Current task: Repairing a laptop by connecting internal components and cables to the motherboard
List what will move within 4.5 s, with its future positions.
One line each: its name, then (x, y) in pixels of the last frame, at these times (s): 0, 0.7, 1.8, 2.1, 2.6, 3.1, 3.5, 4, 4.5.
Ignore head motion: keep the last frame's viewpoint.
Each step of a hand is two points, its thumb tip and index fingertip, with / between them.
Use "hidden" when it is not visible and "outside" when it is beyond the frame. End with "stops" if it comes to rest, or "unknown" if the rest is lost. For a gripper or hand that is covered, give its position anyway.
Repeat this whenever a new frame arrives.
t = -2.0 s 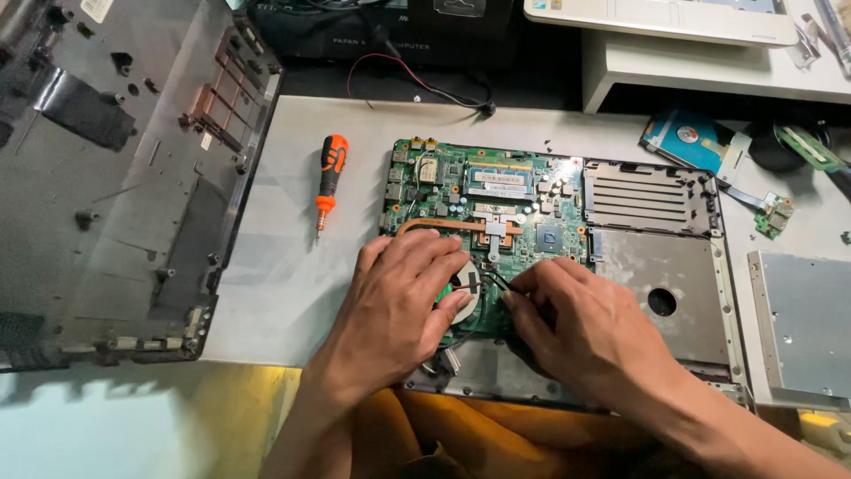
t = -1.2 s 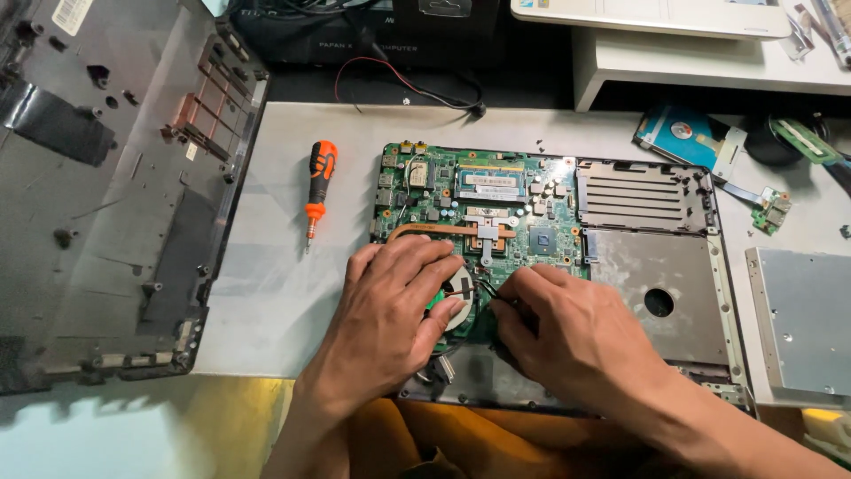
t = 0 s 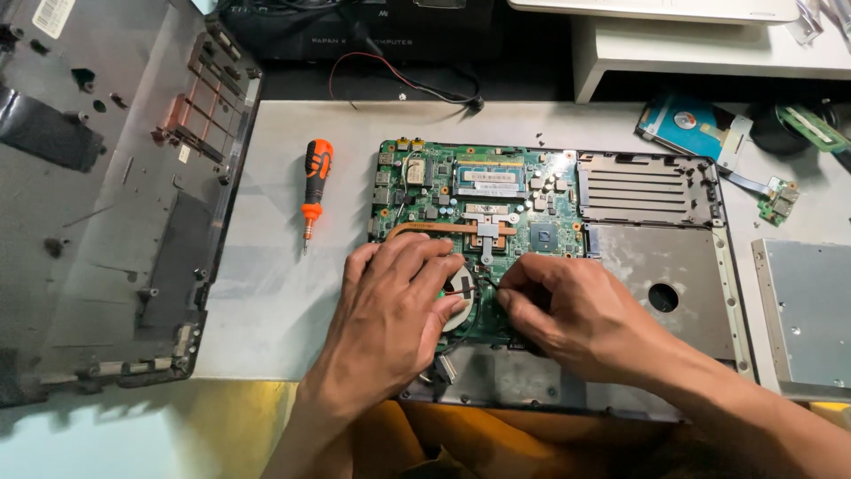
black tweezers: (497, 286) (507, 306) hidden hidden hidden (500, 311) (504, 312) stops
left hand: (456, 304)/(461, 267) (456, 306)/(465, 264) (449, 319)/(464, 276) (458, 348)/(465, 275) (444, 344)/(463, 273) (445, 344)/(462, 272) (450, 333)/(473, 276) (463, 336)/(477, 278) (465, 345)/(476, 279)
right hand: (503, 302)/(505, 309) (517, 326)/(528, 326) (529, 360)/(500, 332) (525, 355)/(492, 328) (530, 355)/(518, 322) (513, 326)/(511, 314) (521, 332)/(507, 317) (521, 322)/(514, 311) (515, 332)/(507, 321)

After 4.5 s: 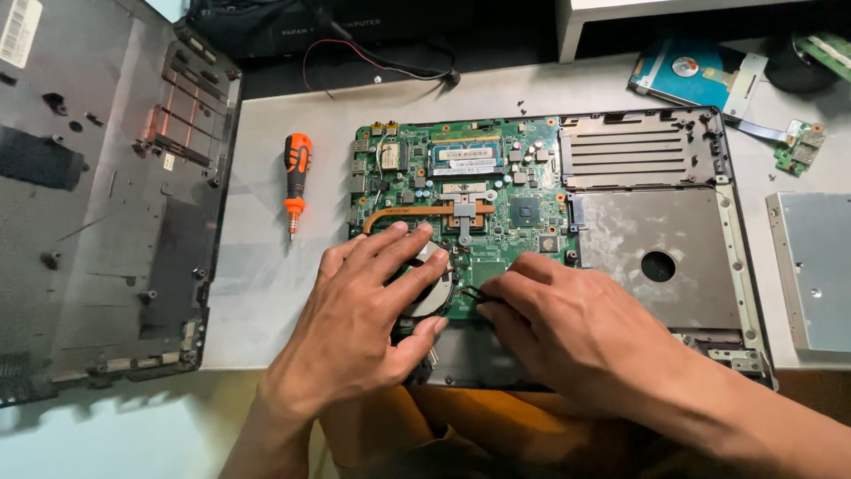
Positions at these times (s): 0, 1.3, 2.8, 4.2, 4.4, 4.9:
black tweezers: (479, 295) hidden (472, 326) (434, 333) stops
thin black cable: (453, 295) (453, 292) (447, 307) (441, 313) stops
left hand: (439, 326)/(445, 259) (435, 321)/(444, 259) (394, 323)/(438, 262) (403, 329)/(433, 266) (399, 328)/(436, 265) (390, 324)/(433, 268)
right hand: (487, 310)/(484, 299) (478, 280)/(479, 275) (484, 337)/(482, 319) (449, 352)/(445, 336) stops

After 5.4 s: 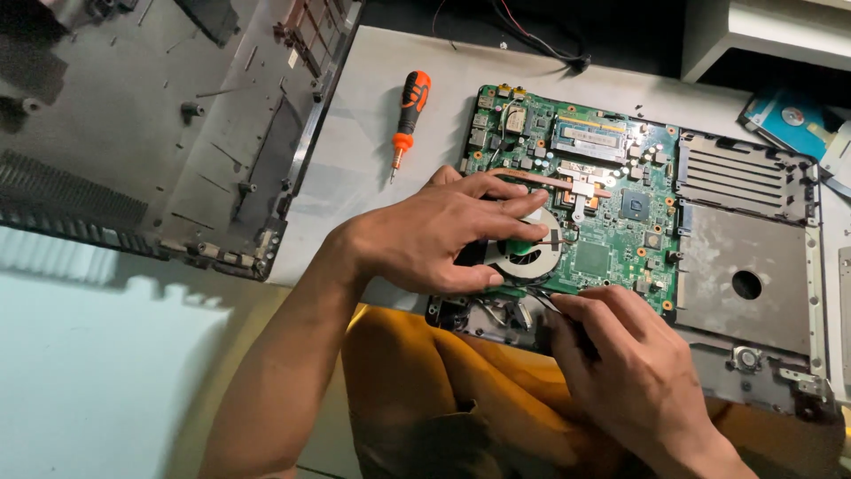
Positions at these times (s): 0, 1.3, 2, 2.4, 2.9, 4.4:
black tweezers: (547, 301) (515, 291) (512, 287) (517, 290) (585, 296) (563, 292)
left hand: (495, 277)/(547, 234) (470, 261)/(544, 235) (473, 270)/(543, 231) (479, 304)/(542, 235) (479, 302)/(538, 238) (490, 289)/(539, 236)
right hand: (554, 317)/(558, 300) (526, 308)/(524, 298) (527, 303)/(528, 290) (540, 308)/(530, 293) (609, 307)/(600, 278) (585, 316)/(576, 285)

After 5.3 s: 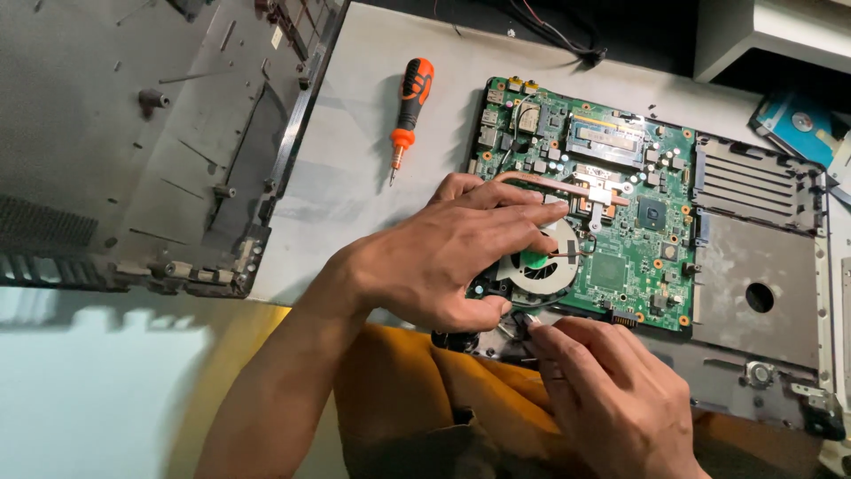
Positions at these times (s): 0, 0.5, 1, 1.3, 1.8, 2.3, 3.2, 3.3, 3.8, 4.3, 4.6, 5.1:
black tweezers: (529, 363) (532, 369) (538, 359) (537, 358) (541, 357) (545, 371) (584, 385) (581, 386) (581, 384) (593, 383) hidden hidden
short cable with silver connector: (531, 321) (526, 324) (525, 314) (527, 311) (528, 311) (537, 326) (557, 325) (555, 324) (549, 332) (540, 332) (532, 333) (530, 326)
left hand: (503, 308)/(551, 251) (493, 294)/(557, 247) (499, 277)/(560, 238) (495, 263)/(568, 203) (503, 234)/(535, 224) (510, 240)/(523, 226) (527, 309)/(520, 312) (535, 313)/(518, 313) (544, 320)/(540, 317) (541, 328)/(534, 323) (538, 331)/(536, 332) (544, 329)/(544, 324)
right hand: (544, 344)/(543, 333) (542, 349)/(538, 333) (545, 339)/(540, 323) (542, 340)/(537, 324) (544, 337)/(541, 323) (545, 360)/(548, 348) (573, 359)/(582, 340) (581, 361)/(582, 339) (582, 371)/(586, 337) (593, 357)/(592, 328) (599, 332)/(583, 304) (575, 346)/(595, 300)

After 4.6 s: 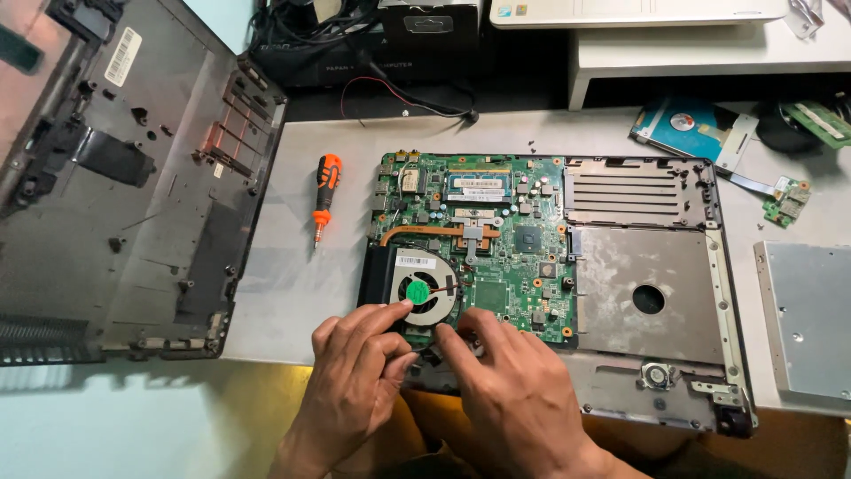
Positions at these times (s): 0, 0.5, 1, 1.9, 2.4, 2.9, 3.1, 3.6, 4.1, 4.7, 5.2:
black tweezers: hidden hidden hidden hidden hidden hidden (485, 340) (473, 345) (453, 330) (444, 339) (427, 367)
thin black cable: (451, 321) (451, 316) (451, 316) (451, 309) (452, 312) (450, 312) (450, 312) (443, 313) (436, 321) (430, 323) (403, 327)
left hand: (406, 355)/(404, 355) (418, 352)/(414, 348) (444, 355)/(433, 341) (427, 341)/(426, 339) (424, 341)/(432, 315) (443, 332)/(422, 351) (428, 330)/(419, 350) (406, 344)/(399, 337) (360, 345)/(364, 345) (346, 351)/(350, 334) (358, 364)/(358, 355)
right hand: (463, 349)/(441, 327) (447, 364)/(455, 322) (551, 314)/(529, 246) (489, 301)/(465, 294) (484, 293)/(458, 294) (526, 306)/(496, 278) (494, 339)/(469, 296) (479, 347)/(446, 296) (451, 320)/(444, 305) (453, 319)/(428, 310) (435, 354)/(408, 331)

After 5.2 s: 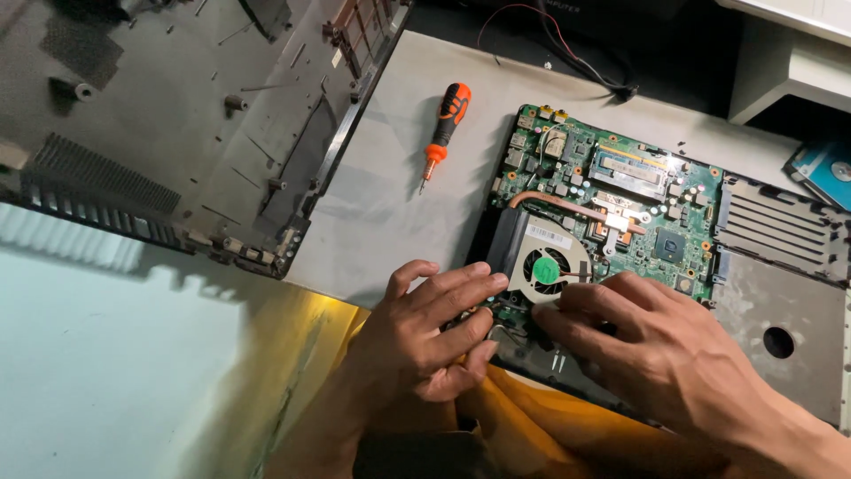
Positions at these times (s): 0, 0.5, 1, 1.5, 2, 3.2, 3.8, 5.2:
black tweezers: (558, 361) (561, 360) (569, 357) (569, 354) (567, 359) (589, 391) hidden (561, 315)
thin black cable: (531, 310) (524, 307) (532, 309) (527, 309) (524, 306) (569, 314) (569, 314) (555, 312)
left hand: (486, 339)/(483, 328) (485, 336)/(501, 307) (487, 335)/(499, 310) (481, 333)/(502, 304) (480, 333)/(506, 305) (497, 341)/(509, 305) (493, 337)/(502, 307) (530, 314)/(509, 314)
right hand: (571, 349)/(540, 316) (579, 344)/(534, 313) (587, 328)/(543, 317) (581, 329)/(536, 317) (576, 333)/(531, 319) (578, 399)/(582, 328) (613, 358)/(588, 301) (574, 326)/(573, 315)

